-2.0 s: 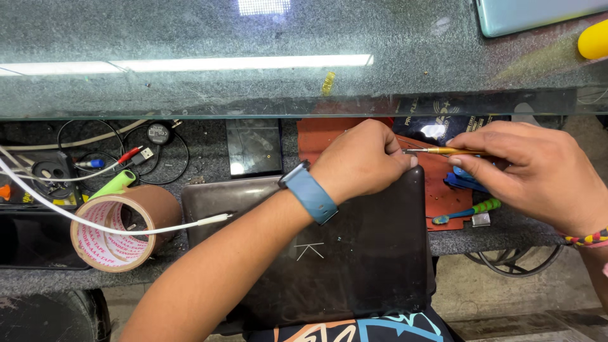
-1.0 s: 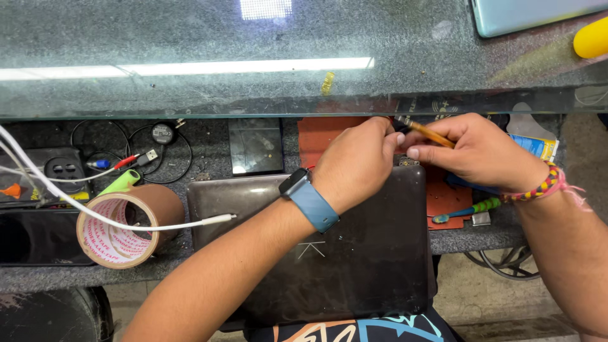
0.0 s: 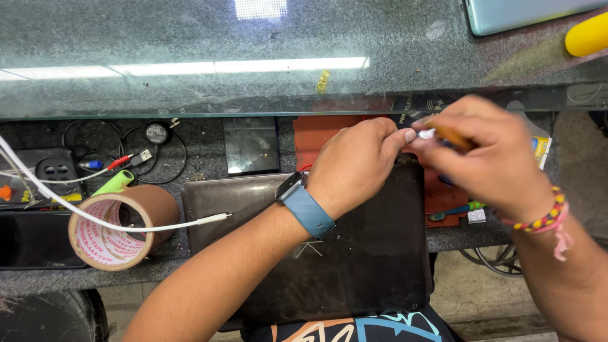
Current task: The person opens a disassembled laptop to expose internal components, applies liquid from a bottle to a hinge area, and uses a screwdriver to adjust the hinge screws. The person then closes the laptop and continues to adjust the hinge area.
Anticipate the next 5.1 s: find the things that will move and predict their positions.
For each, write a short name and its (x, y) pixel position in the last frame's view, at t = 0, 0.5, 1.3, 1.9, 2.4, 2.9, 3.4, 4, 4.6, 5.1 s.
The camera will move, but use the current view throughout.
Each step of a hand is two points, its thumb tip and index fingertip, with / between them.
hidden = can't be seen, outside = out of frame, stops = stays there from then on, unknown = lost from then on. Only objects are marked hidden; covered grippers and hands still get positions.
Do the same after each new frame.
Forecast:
dark brown laptop: (307, 246) (306, 246) (307, 243) (325, 234) (354, 223) (361, 211) (321, 223) (285, 250) (278, 250) (271, 253)
gold-handled craft knife: (448, 136) (435, 131) (436, 195) (449, 174) (487, 165) (491, 133) (323, 209) (211, 236) (199, 226) (195, 230)
left hand: (412, 129)/(392, 150) (415, 123)/(400, 147) (385, 142)/(387, 136) (204, 165)/(213, 175) (216, 181)/(235, 167) (204, 194)/(226, 182) (202, 199)/(226, 183) (184, 219)/(207, 202) (185, 213)/(208, 197) (182, 213)/(205, 200)
right hand: (425, 139)/(426, 123) (420, 134)/(422, 120) (408, 214)/(407, 179) (423, 196)/(414, 151) (465, 190)/(460, 159) (472, 157)/(467, 133) (343, 225)/(340, 202) (220, 251)/(213, 235) (209, 242)/(201, 226) (215, 262)/(197, 228)

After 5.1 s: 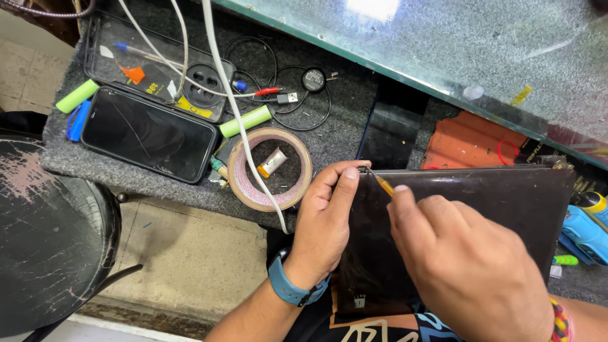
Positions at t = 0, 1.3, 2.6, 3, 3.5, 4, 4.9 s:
gold-handled craft knife: (392, 193) (396, 194) (371, 176) (365, 179) (361, 179) (540, 69) (380, 152)
left hand: (352, 172)/(369, 168) (350, 172)/(369, 168) (350, 173)/(369, 165) (349, 172)/(368, 164) (346, 173)/(366, 165) (351, 169)/(371, 158) (350, 171)/(371, 156)
right hand: (405, 231)/(399, 192) (394, 226)/(406, 189) (386, 183)/(373, 166) (397, 179)/(373, 161) (381, 187)/(372, 164) (537, 87)/(550, 90) (396, 162)/(393, 142)

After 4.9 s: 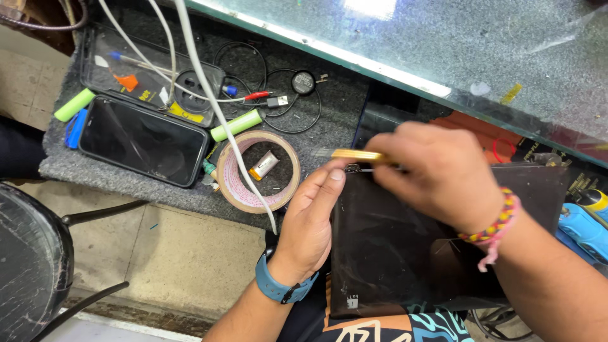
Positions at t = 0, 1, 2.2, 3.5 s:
gold-handled craft knife: (364, 156) (376, 159) (371, 145) (368, 143)
left hand: (336, 175)/(357, 158) (328, 174)/(351, 163) (346, 184)/(360, 171) (370, 197)/(367, 177)
right hand: (380, 165)/(376, 145) (377, 176)/(383, 164) (375, 164)/(387, 161) (367, 163)/(380, 171)

